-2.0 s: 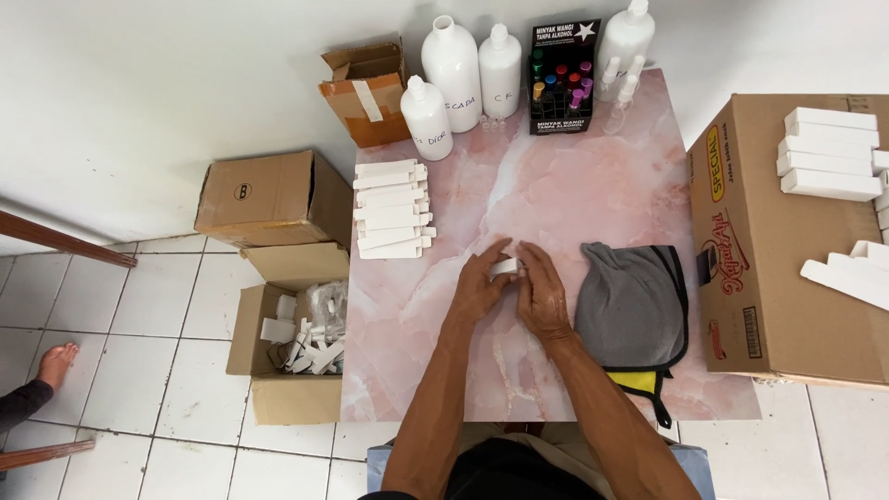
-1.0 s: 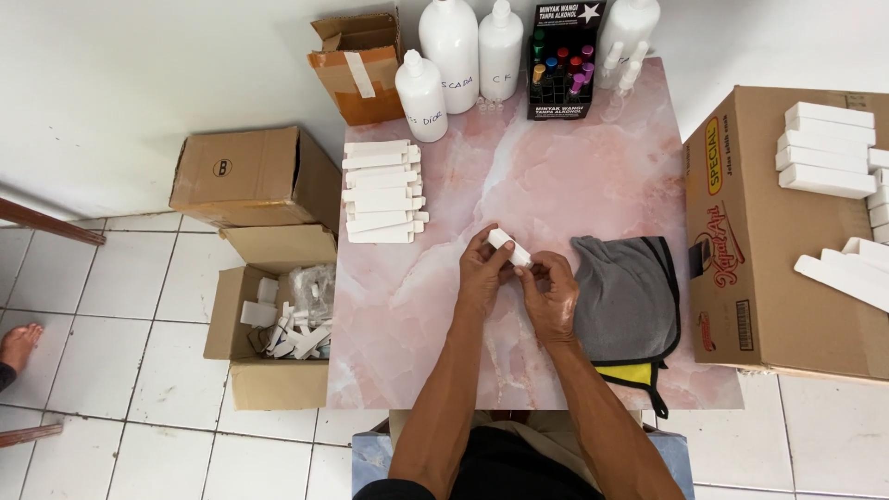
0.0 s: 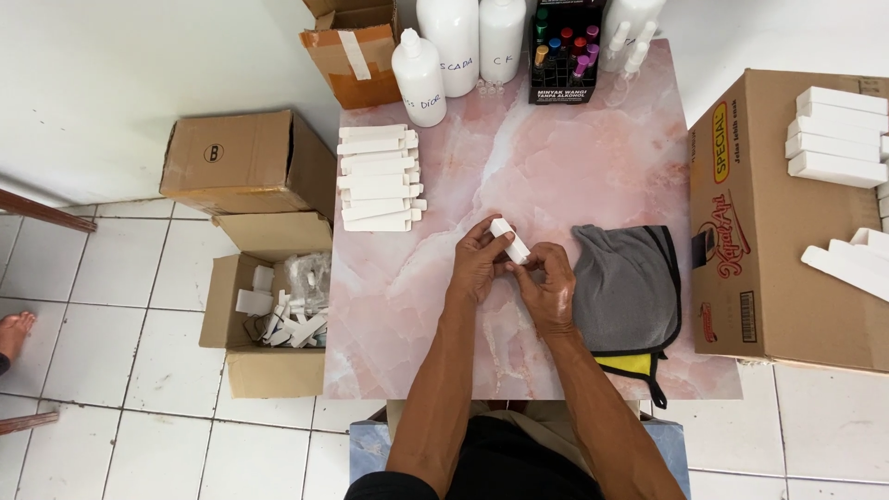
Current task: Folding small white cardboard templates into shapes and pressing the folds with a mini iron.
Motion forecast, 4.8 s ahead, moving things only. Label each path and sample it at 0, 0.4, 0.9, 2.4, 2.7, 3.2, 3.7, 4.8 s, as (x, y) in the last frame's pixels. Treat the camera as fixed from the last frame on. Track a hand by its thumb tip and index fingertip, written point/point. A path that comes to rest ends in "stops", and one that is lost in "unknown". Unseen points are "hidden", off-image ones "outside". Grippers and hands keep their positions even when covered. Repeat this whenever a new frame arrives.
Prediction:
small white cardboard box template: (510, 242) (509, 242) (498, 232) (512, 259) (518, 271) (519, 279) (516, 269) (506, 273)
left hand: (514, 234)/(500, 217) (510, 230)/(497, 216) (498, 231)/(483, 208) (511, 270)/(519, 246) (515, 279)/(525, 257) (522, 281)/(527, 258) (521, 271)/(522, 255) (498, 273)/(513, 257)
right hand: (509, 260)/(527, 259) (505, 260)/(531, 272) (526, 253)/(521, 246) (519, 275)/(524, 246) (516, 282)/(522, 259) (518, 289)/(530, 272) (511, 281)/(524, 270) (509, 284)/(510, 278)

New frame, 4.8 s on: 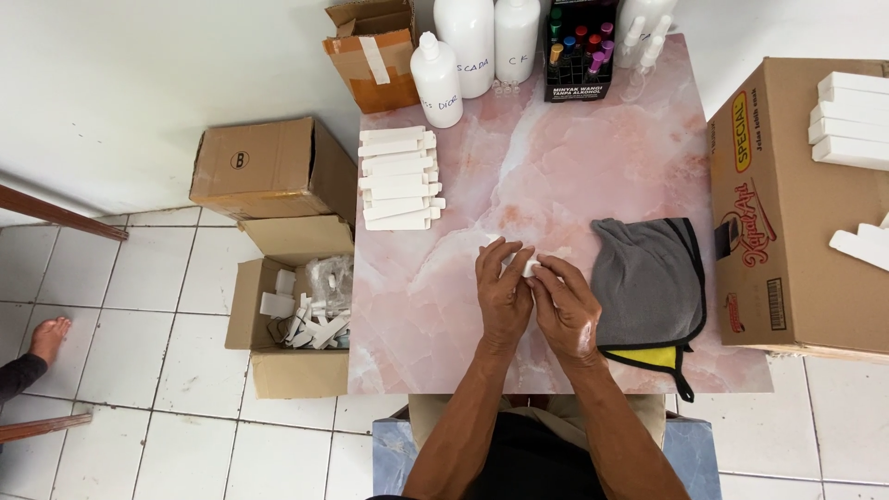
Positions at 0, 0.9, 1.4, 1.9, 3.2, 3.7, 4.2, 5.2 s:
small white cardboard box template: (526, 264) (522, 273) (530, 272) (516, 251) (507, 252) (522, 253) (531, 263) (536, 275)
left hand: (518, 265)/(533, 249) (516, 276)/(531, 258) (516, 272)/(530, 254) (512, 246)/(490, 239) (508, 250)/(497, 233) (524, 252)/(524, 235) (531, 262)/(539, 240) (524, 272)/(544, 256)
right hand: (530, 274)/(530, 267) (523, 282)/(534, 278) (528, 276)/(537, 268) (537, 280)/(526, 277) (527, 287)/(523, 278) (536, 281)/(542, 269) (548, 278)/(570, 251) (544, 286)/(546, 276)

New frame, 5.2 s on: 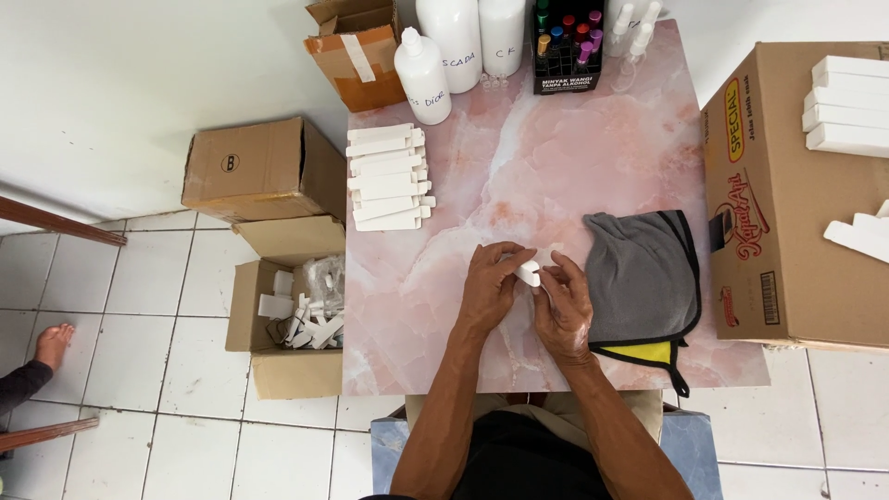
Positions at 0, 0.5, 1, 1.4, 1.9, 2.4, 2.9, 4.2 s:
small white cardboard box template: (528, 272) (518, 255) (514, 257) (512, 257) (530, 258) (497, 259) (522, 267) (507, 264)
gray and yellow cloth: (643, 282) (643, 282) (643, 282) (643, 282) (643, 282) (643, 282) (643, 282) (600, 289)
left hand: (516, 269)/(536, 253) (527, 270)/(531, 248) (515, 254)/(513, 245) (509, 249)/(506, 247) (525, 257)/(516, 243) (497, 247)/(496, 245) (513, 252)/(515, 249) (506, 277)/(505, 261)
right hand: (536, 283)/(538, 274) (546, 289)/(570, 261) (546, 281)/(534, 273) (563, 277)/(539, 274) (543, 277)/(548, 272) (564, 274)/(552, 264) (547, 278)/(541, 281) (540, 245)/(539, 236)

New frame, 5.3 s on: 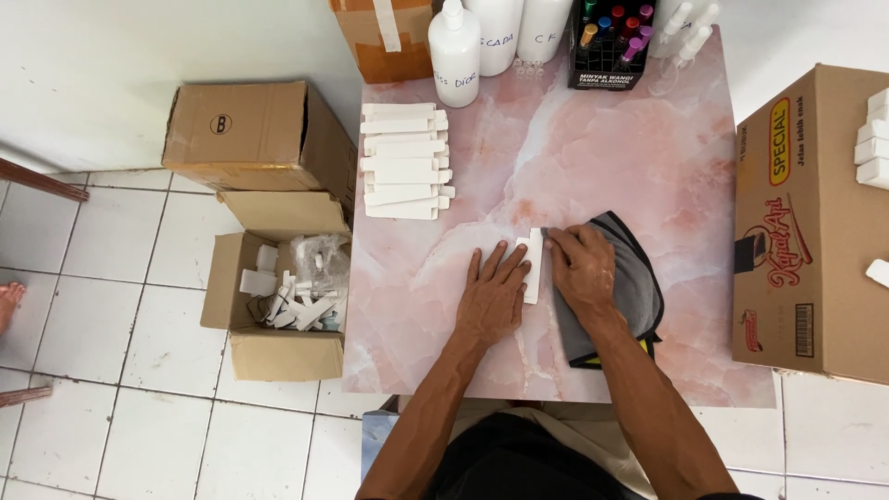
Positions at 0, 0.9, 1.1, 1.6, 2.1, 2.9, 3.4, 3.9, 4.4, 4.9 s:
gray and yellow cloth: (610, 290) (601, 282) (597, 286) (610, 280) (609, 306) (618, 336) (593, 313) (593, 306) (599, 334) (608, 345)
left hand: (522, 285)/(529, 265) (523, 287)/(528, 264) (523, 287)/(528, 264) (512, 291)/(528, 264) (515, 292)/(525, 258) (517, 290)/(517, 257) (519, 291)/(519, 257) (517, 292)/(514, 243) (512, 291)/(527, 250) (515, 289)/(532, 271)
right hand: (552, 236)/(549, 233) (541, 230)/(539, 234) (541, 233)/(538, 234) (537, 242)/(533, 242) (535, 274)/(531, 276) (534, 320)/(532, 325) (529, 263)/(527, 265) (534, 256)/(529, 250) (532, 297)/(520, 299) (534, 312)/(523, 319)

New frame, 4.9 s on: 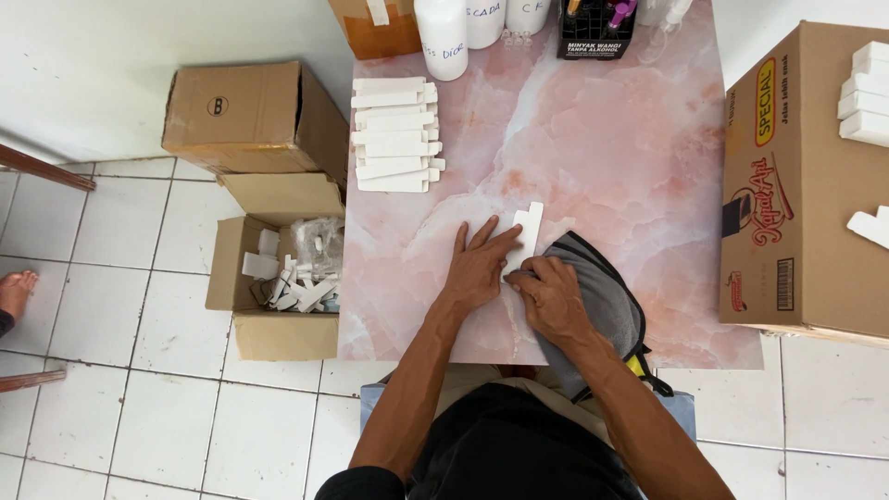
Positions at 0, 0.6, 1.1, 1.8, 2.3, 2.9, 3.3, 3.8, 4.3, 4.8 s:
gray and yellow cloth: (590, 308) (615, 326) (620, 328) (606, 319) (598, 287) (601, 323) (586, 303) (584, 312) (577, 296) (577, 281)
left hand: (504, 260)/(520, 242) (500, 280)/(496, 274) (523, 257)/(514, 238) (534, 274)/(533, 252) (536, 283)/(536, 260) (534, 280)/(531, 265) (528, 275)/(530, 266) stops
right hand: (519, 279)/(509, 286) (586, 266)/(582, 257) (587, 268)/(584, 260) (562, 258)/(559, 251) (546, 228)/(544, 229) (542, 269)/(543, 268) (542, 236)/(542, 236) (533, 255)/(531, 254) (529, 234)/(531, 235) (533, 212)/(535, 213)

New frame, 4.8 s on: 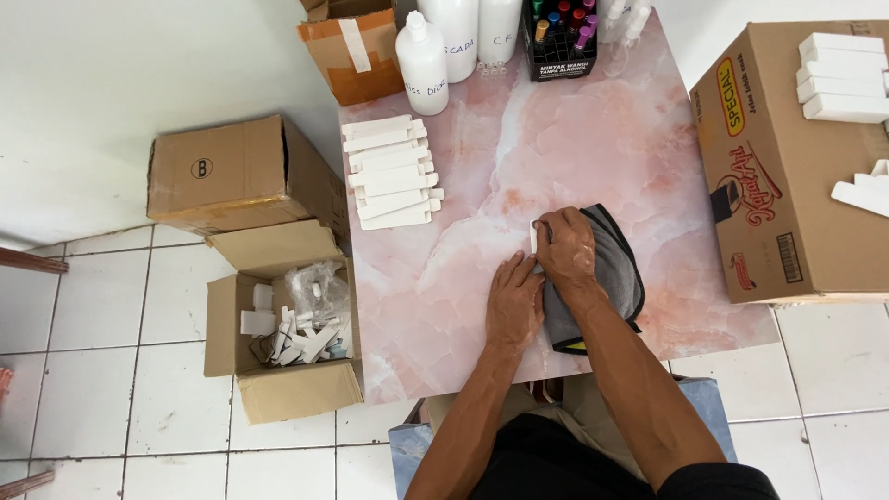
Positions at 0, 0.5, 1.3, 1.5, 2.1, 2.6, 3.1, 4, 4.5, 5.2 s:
gray and yellow cloth: (594, 281) (598, 279) (639, 282) (633, 283) (634, 286) (640, 293) (647, 302) (645, 295) (628, 275) (606, 278)
left hand: (541, 282)/(543, 277) (544, 282)/(545, 278) (542, 277)/(544, 270) (536, 277)/(546, 269) (537, 277)/(543, 271) (536, 268)/(540, 266) (535, 266)/(538, 258) (527, 275)/(550, 252) (543, 267)/(555, 243) (528, 251)/(514, 245)
right hand: (540, 221)/(542, 222) (536, 226)/(537, 227) (567, 246)/(568, 241) (560, 245)/(560, 245) (559, 259)/(555, 259) (557, 272)/(556, 272) (559, 287)/(561, 290) (568, 286)/(560, 276) (575, 227)/(577, 212) (554, 223)/(553, 217)

